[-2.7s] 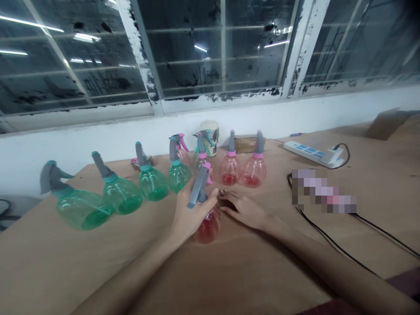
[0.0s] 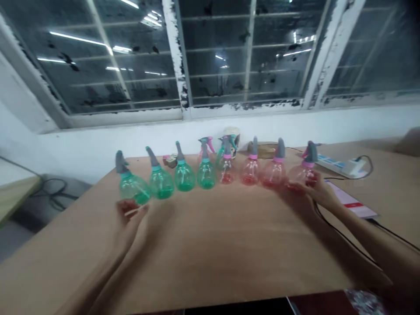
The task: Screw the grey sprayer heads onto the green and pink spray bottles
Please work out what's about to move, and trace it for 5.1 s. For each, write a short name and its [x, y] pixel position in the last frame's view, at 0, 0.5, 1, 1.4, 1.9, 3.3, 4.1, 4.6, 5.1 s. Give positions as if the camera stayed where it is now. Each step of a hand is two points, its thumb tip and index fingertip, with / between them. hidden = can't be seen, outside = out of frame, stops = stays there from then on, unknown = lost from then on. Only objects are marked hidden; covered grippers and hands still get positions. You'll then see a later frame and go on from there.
green spray bottle: [133, 185] [140, 200] [150, 219] [221, 216] [226, 214] hidden [226, 208] stops

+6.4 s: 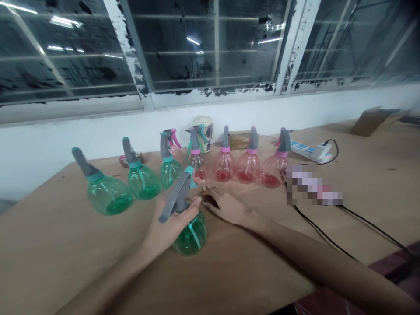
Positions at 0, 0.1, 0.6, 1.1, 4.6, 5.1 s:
green spray bottle: [189, 226] [188, 227] [188, 227] [188, 227] [189, 232] [177, 236]

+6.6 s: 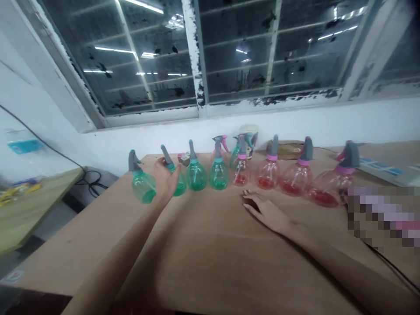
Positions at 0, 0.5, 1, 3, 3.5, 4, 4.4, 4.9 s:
green spray bottle: [179, 191] [182, 200] [241, 211] [245, 211] stops
right hand: [248, 206]/[244, 199] [247, 203]/[244, 197] [252, 200]/[248, 191] [255, 201]/[250, 195] stops

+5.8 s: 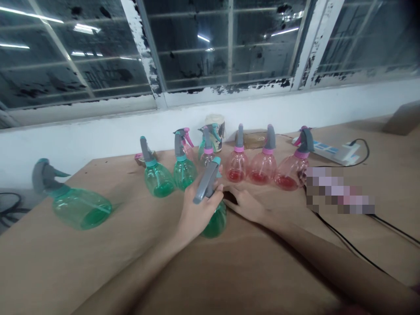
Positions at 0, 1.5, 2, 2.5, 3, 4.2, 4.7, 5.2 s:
left hand: [220, 186]/[222, 175] [226, 192]/[223, 189] [221, 192]/[221, 193] [218, 195]/[221, 191] [233, 193]/[227, 180] [218, 197]/[218, 198] [228, 191]/[226, 189] [220, 189]/[220, 183]

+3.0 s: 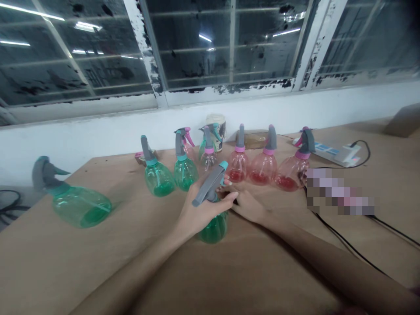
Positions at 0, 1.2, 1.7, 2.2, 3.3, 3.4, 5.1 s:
green spray bottle: [213, 216] [212, 216] [211, 216] [212, 214] [169, 220] [145, 224] [119, 186]
green spray bottle: [158, 175] [158, 175] [158, 175] [158, 175] [158, 175] [158, 175] [157, 195]
left hand: [234, 193]/[228, 179] [218, 196]/[219, 198] [229, 191]/[227, 189] [221, 189]/[221, 183] [162, 194]/[164, 190] [146, 193]/[145, 182] [162, 182]/[154, 183]

